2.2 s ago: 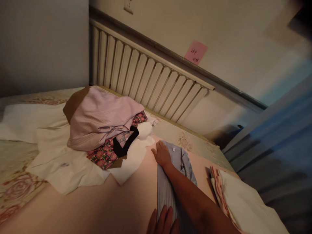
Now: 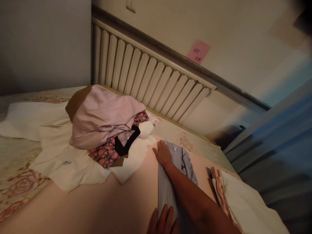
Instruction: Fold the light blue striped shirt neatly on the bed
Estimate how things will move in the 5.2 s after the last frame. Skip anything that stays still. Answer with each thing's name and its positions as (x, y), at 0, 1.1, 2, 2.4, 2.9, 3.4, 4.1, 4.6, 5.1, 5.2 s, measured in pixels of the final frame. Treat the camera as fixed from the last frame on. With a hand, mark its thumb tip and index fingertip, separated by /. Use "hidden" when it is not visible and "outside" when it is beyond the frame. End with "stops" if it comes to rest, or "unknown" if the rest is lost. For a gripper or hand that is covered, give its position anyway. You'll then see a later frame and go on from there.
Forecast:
light blue striped shirt: (175, 193) (175, 193) (175, 193) (175, 193) (175, 193) (175, 193) (183, 202) (185, 217) (188, 223) (188, 226)
left hand: (175, 229)/(176, 220) (175, 230)/(176, 219) (175, 230)/(176, 220) (175, 231)/(176, 219) (175, 229)/(176, 219) (175, 230)/(176, 220) outside/(180, 221) outside/(178, 232) outside outside

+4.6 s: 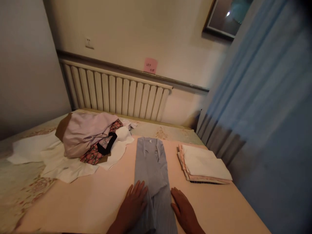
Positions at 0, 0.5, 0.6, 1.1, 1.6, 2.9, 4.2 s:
light blue striped shirt: (153, 179) (154, 181) (154, 182) (155, 188) (154, 189) (154, 186) (154, 187)
left hand: (144, 202)/(149, 188) (142, 208)/(148, 194) (142, 210)/(148, 195) outside/(146, 213) outside/(140, 214) (131, 209)/(149, 195) (136, 223)/(154, 207)
right hand: (174, 204)/(170, 191) (174, 202)/(170, 191) (175, 202)/(170, 191) (179, 219)/(173, 206) outside/(177, 215) (174, 210)/(163, 200) (170, 221)/(161, 204)

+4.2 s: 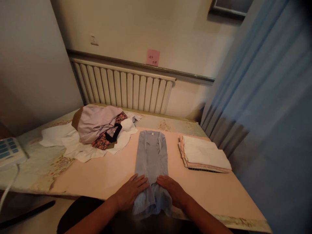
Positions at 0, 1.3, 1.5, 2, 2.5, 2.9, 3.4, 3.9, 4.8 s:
left hand: (136, 195)/(151, 184) (140, 174)/(141, 175) stops
right hand: (164, 196)/(157, 182) (166, 173)/(167, 177) (166, 174)/(167, 178) (164, 176)/(166, 181) (165, 166)/(163, 167) (165, 166)/(164, 168) (168, 166)/(166, 166) (152, 175)/(149, 167) (158, 174)/(156, 167)

